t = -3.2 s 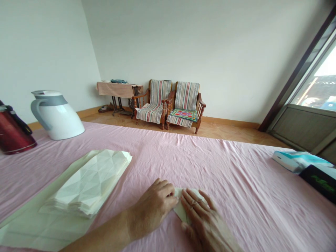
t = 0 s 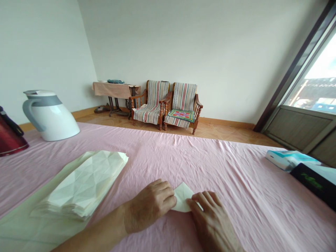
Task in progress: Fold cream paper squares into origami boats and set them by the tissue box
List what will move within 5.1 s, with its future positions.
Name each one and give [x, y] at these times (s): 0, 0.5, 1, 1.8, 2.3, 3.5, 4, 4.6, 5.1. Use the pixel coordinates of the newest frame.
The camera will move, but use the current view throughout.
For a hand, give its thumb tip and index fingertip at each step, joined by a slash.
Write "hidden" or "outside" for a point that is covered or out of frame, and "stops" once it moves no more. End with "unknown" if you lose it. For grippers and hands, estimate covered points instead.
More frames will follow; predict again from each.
left hand: [174, 203]/[171, 208] [169, 201]/[169, 208] [170, 198]/[167, 202] [167, 197]/[171, 191] [173, 206]/[181, 208] [175, 210]/[182, 208] [172, 209]/[176, 211] [169, 205]/[168, 211] [172, 203]/[175, 206]
right hand: [196, 205]/[189, 209] [196, 204]/[194, 213] [199, 200]/[202, 210] [203, 199]/[203, 206] [206, 202]/[206, 206] [179, 229]/[183, 196] [187, 227]/[197, 206] [198, 212]/[200, 197] [199, 211]/[195, 199]

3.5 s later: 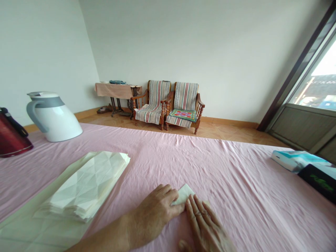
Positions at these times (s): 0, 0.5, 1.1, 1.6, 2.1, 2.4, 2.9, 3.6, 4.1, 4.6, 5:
left hand: [178, 213]/[185, 211] [174, 211]/[178, 214] [171, 207]/[171, 214] [174, 205]/[177, 208] [175, 207]/[185, 193] [175, 204]/[175, 210] [173, 209]/[179, 211] [187, 235]/[192, 207] [188, 235]/[196, 207] [188, 235]/[196, 205] [188, 234]/[197, 204]
right hand: [182, 233]/[186, 198] [190, 230]/[200, 208] [202, 215]/[203, 200] [202, 214]/[198, 201] [201, 210]/[196, 194] [203, 209]/[197, 211] [197, 208]/[189, 213] [202, 209]/[202, 198] [204, 209]/[202, 204] [204, 213]/[196, 203] [205, 216]/[195, 200]

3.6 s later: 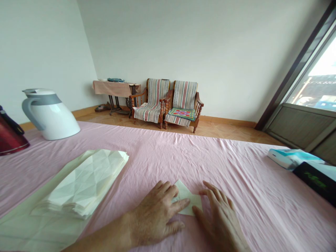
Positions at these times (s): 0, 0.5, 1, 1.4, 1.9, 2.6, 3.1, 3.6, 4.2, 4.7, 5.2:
left hand: [185, 230]/[190, 204] [185, 230]/[193, 204] [186, 230]/[194, 202] [186, 229]/[194, 201] [185, 228]/[197, 201] [185, 228]/[196, 202] [185, 228]/[195, 205] [186, 229]/[194, 203] [162, 187]/[161, 189] [164, 197]/[161, 191] [161, 198]/[162, 194]
right hand: [200, 206]/[200, 195] [201, 206]/[200, 201] [202, 209]/[194, 199] [203, 212]/[193, 197] [204, 216]/[193, 211] [198, 213]/[191, 203] [200, 211]/[193, 197] [199, 215]/[191, 205] [194, 219]/[191, 205] [194, 215]/[191, 204] [195, 216]/[191, 204]

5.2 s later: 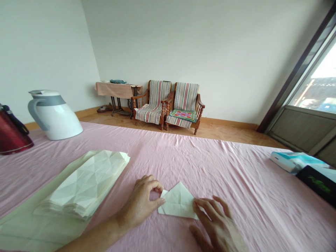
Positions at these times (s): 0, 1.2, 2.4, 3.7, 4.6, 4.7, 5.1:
small folded cream paper: [180, 201] [180, 201] [180, 201] [180, 195] stops
left hand: [162, 199]/[163, 195] [167, 198]/[168, 206] [169, 218]/[164, 216] [165, 198]/[167, 201] [160, 197]/[172, 190] [162, 197]/[174, 197] [173, 209]/[177, 210]
right hand: [195, 218]/[192, 207] [194, 219]/[192, 207] [197, 217]/[194, 212] [197, 201]/[199, 211] [202, 199]/[199, 195] [203, 200]/[197, 195] [194, 208]/[181, 200]

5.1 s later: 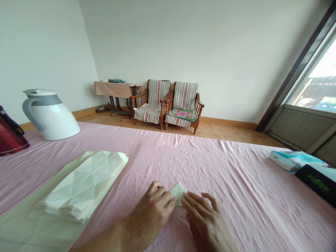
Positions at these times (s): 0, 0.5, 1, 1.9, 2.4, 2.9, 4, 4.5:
small folded cream paper: [178, 195] [179, 195] [180, 197] [181, 206] [180, 209] [186, 207] stops
left hand: [172, 210]/[176, 212] [170, 207]/[172, 210] [169, 205]/[169, 210] [167, 189]/[171, 190] [174, 202]/[181, 202] [181, 219]/[193, 211] [180, 220]/[193, 213] [181, 221]/[197, 214]
right hand: [193, 209]/[180, 202] [189, 216]/[181, 204] [196, 215]/[192, 206] [195, 202]/[192, 209] [194, 202]/[191, 209] [205, 215]/[196, 207] [197, 205]/[198, 213] [201, 203]/[196, 202]

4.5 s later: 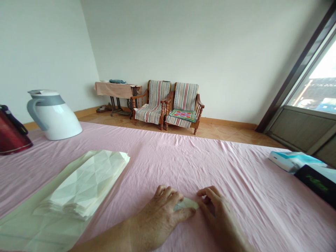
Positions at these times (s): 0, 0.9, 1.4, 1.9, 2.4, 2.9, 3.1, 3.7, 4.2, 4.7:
small folded cream paper: [186, 204] [185, 204] [185, 204] [184, 207] [177, 206] stops
left hand: [182, 219]/[198, 212] [183, 218]/[199, 211] [184, 218]/[194, 213] [179, 209]/[186, 209] [163, 196]/[164, 189] [167, 191]/[167, 192] [169, 203]/[165, 194] [164, 196]/[166, 196] [164, 197]/[166, 197] [153, 204]/[168, 204]
right hand: [202, 202]/[197, 201] [212, 222]/[197, 211] [212, 221]/[197, 203] [199, 221]/[190, 211] [195, 227]/[189, 210] [196, 223]/[190, 211] [196, 223]/[191, 211] [200, 219]/[191, 208] stops

